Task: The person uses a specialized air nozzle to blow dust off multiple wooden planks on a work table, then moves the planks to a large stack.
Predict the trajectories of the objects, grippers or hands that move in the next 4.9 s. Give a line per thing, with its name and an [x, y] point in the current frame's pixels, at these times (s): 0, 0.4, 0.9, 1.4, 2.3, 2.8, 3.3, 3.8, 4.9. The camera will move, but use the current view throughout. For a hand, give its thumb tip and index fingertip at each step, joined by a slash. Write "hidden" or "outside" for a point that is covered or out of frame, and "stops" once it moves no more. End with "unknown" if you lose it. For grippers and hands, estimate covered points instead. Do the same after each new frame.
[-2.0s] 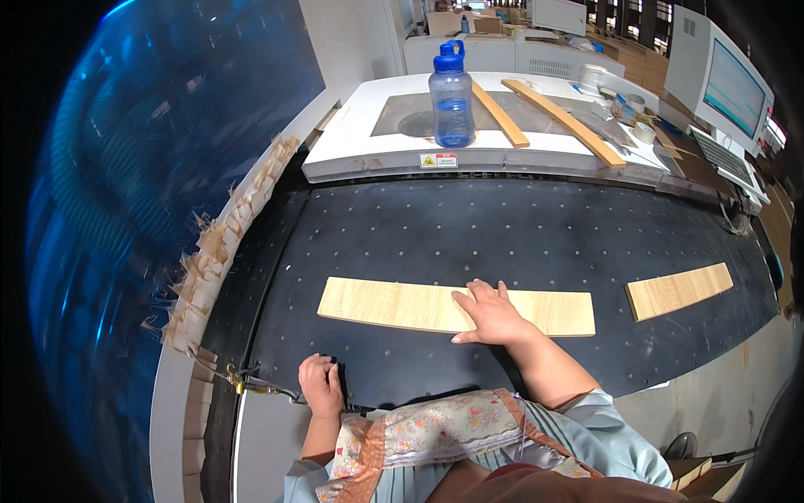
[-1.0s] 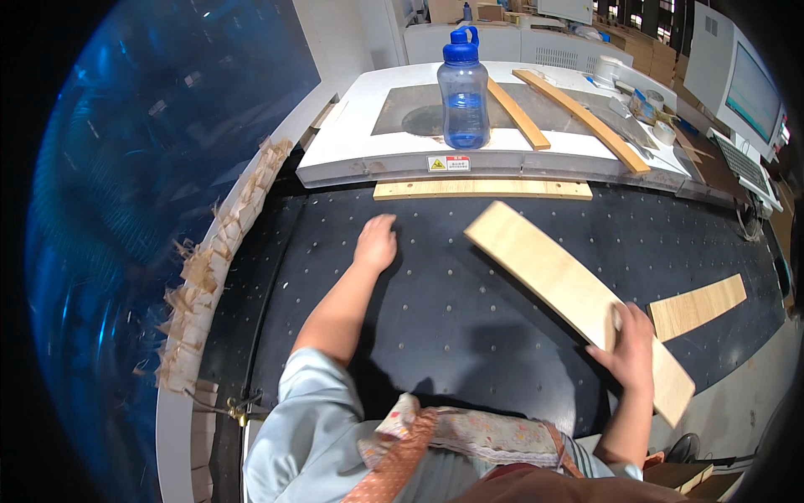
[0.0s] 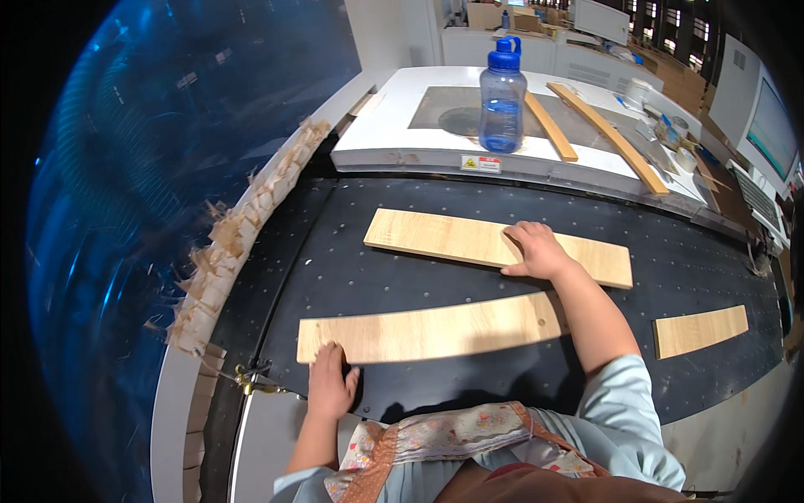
light wooden plank: [499, 245] [469, 216] [467, 217] [462, 218] [409, 186] [415, 185] [440, 180] [364, 177] [364, 177]
wooden plank with drilled holes: [440, 332] [431, 345] [454, 346] [454, 346] [454, 346] [454, 346] [454, 346] [454, 346] [471, 324]
left hand: [353, 372]/[337, 347] [376, 347]/[364, 307] [487, 237]/[487, 222] [482, 234]/[483, 228] [405, 188]/[402, 189] [406, 178]/[408, 178] [409, 160]/[416, 163] [442, 178]/[445, 173] [418, 332]/[412, 319]
right hand: [506, 271]/[507, 232] [470, 252]/[463, 228] [587, 408]/[609, 392] [591, 407]/[611, 393] [596, 412]/[614, 398] [582, 403]/[603, 390] [574, 396]/[596, 387] [569, 388]/[589, 381] [567, 397]/[587, 375]

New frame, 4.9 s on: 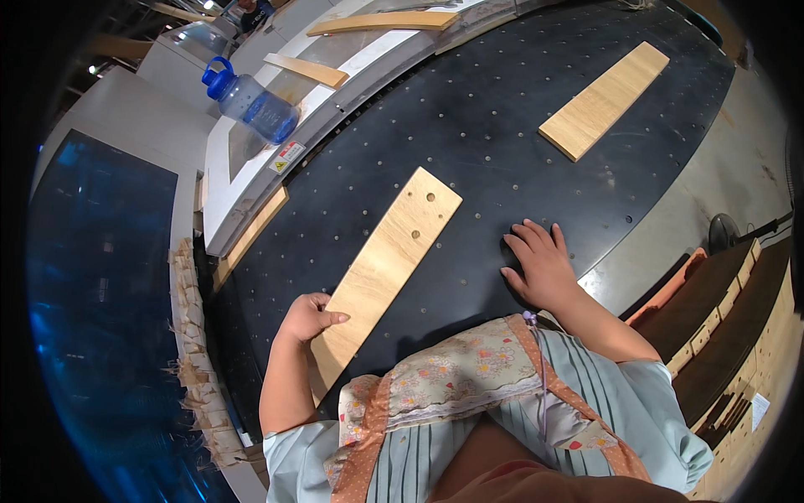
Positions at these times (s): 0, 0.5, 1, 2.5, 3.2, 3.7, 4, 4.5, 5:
wooden plank with drilled holes: [373, 279] [302, 243] [299, 244] [343, 174] [375, 173] [342, 232] stops
brass air nozzle with coiled hose: hidden hidden hidden [278, 421] [415, 405] [342, 414] [306, 397] [304, 366] [298, 365]
left hand: [344, 319]/[337, 311] [293, 267]/[289, 260] [289, 276]/[286, 274] [293, 419]/[285, 417] [406, 413]/[415, 414] [360, 421]/[355, 426] [325, 400]/[319, 406] [317, 372]/[311, 377] [309, 370]/[305, 377]

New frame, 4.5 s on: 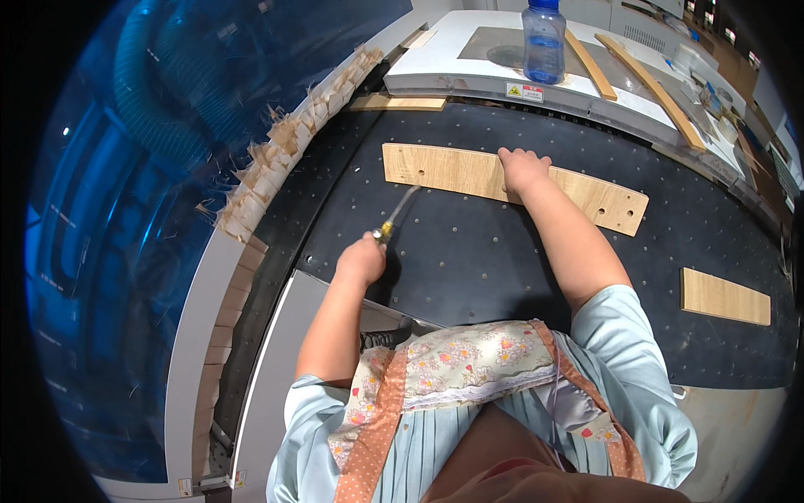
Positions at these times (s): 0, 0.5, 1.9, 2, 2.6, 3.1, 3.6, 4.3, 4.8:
wooden plank with drilled holes: [518, 181] [517, 182] [518, 182] [516, 182] [444, 132] [543, 108] [546, 132] stops
brass air nozzle with coiled hose: [384, 230] [377, 225] [372, 202] [368, 203] [422, 238] [400, 225] [399, 211] [393, 221] [401, 224]
left hand: [382, 245]/[368, 243] [375, 237]/[362, 239] [372, 215]/[362, 223] [366, 214]/[352, 215] [417, 259]/[407, 254] [398, 242]/[385, 239] [396, 226]/[382, 227] [392, 235]/[379, 236] [396, 239]/[385, 238]
right hand: [507, 187]/[506, 160] [515, 182]/[504, 163] [516, 184]/[509, 163] [506, 189]/[507, 164] [450, 136]/[455, 117] [535, 112]/[547, 100] [547, 135]/[556, 124] stops

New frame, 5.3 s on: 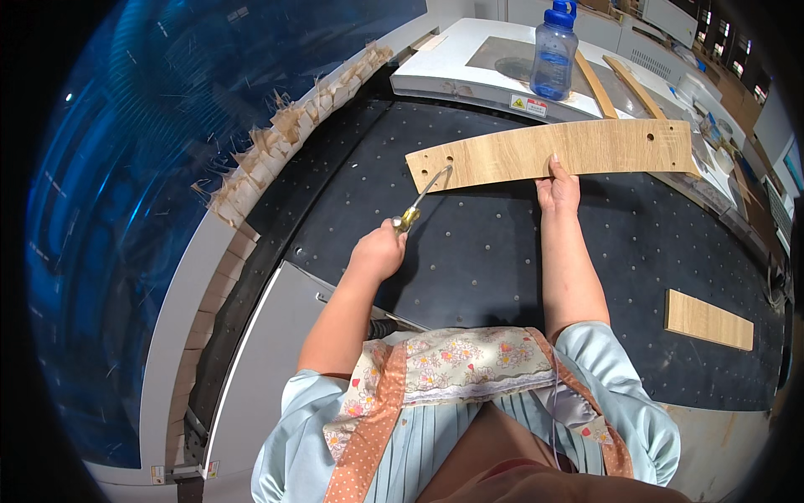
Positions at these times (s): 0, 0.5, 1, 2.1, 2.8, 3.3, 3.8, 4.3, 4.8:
wooden plank with drilled holes: [549, 151] [550, 149] [561, 133] [548, 89] [547, 78] [553, 90] [677, 195] outside outside
brass air nozzle with coiled hose: [408, 219] [401, 237] [348, 221] [279, 264] [278, 260] [278, 260] [278, 260] hidden hidden
left hand: [401, 235]/[388, 231] [395, 251]/[383, 249] [347, 239]/[335, 236] [300, 285]/[280, 278] [380, 265]/[369, 243] [387, 263]/[377, 238] [474, 268]/[490, 244] [506, 336]/[525, 337] [521, 301]/[533, 299]
right hand: [550, 153]/[557, 144] [552, 152]/[560, 143] [566, 135]/[574, 125] [560, 90]/[570, 76] [535, 164]/[547, 144] [547, 178]/[548, 175] [657, 237]/[653, 221] outside outside

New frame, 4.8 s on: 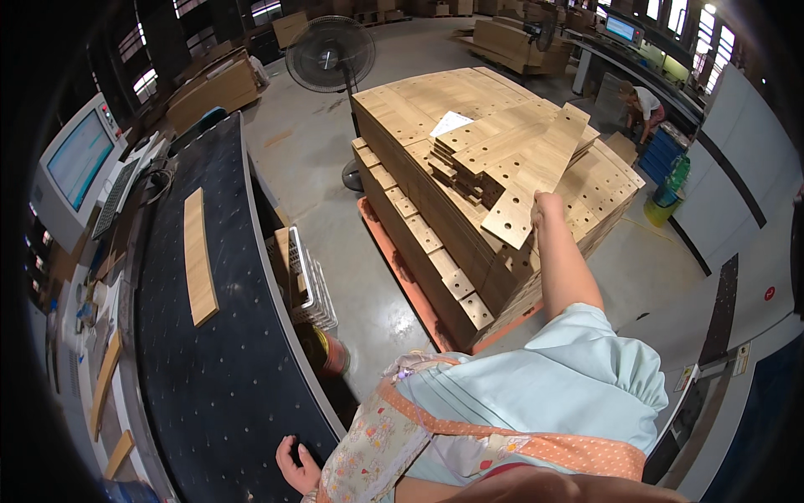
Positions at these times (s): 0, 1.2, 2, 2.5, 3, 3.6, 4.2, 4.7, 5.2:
wooden plank with drilled holes: [540, 172] [488, 120] [486, 119] [480, 114] [472, 110] [464, 109] hidden hidden hidden
left hand: [296, 446]/[286, 438] [295, 444]/[289, 440] [299, 447]/[292, 443] [301, 438]/[292, 435] [287, 407]/[278, 402] [289, 418]/[277, 413] [303, 438]/[285, 433] [314, 500]/[301, 502] outside
right hand: [533, 187]/[535, 190] [449, 163]/[466, 142] [455, 162]/[465, 145] [460, 163]/[455, 138] [453, 162]/[451, 140] [429, 166]/[430, 142] [284, 340]/[286, 332] [268, 374]/[255, 372] [264, 362]/[259, 363]

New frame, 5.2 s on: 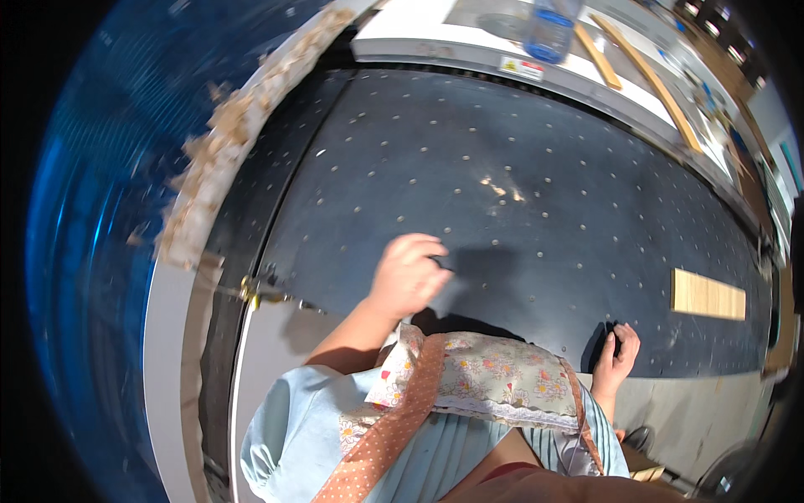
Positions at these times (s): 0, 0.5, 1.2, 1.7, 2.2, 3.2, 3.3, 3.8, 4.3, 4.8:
light wooden plank: [710, 296] [710, 296] [710, 296] [710, 296] [710, 296] [684, 292] [663, 294] [614, 292] [570, 303] [568, 300]
brass air nozzle with coiled hose: [250, 293] [251, 283] [314, 320] [232, 271] [253, 295] stops
left hand: [435, 271]/[428, 271] [267, 283]/[254, 276] [306, 332]/[294, 333] [246, 269]/[242, 264] [317, 320]/[310, 326] [412, 283]/[409, 261] [411, 280]/[408, 259] [401, 275]/[396, 257] [409, 278]/[401, 258] [420, 283]/[410, 262]
right hand: [612, 337]/[615, 330] [600, 333]/[601, 327] [596, 336]/[598, 333] [596, 333]/[599, 330] [601, 338]/[602, 334] [606, 266]/[633, 249] [549, 279]/[578, 243] [567, 305]/[585, 252] [520, 326]/[537, 272] [555, 329]/[552, 277]

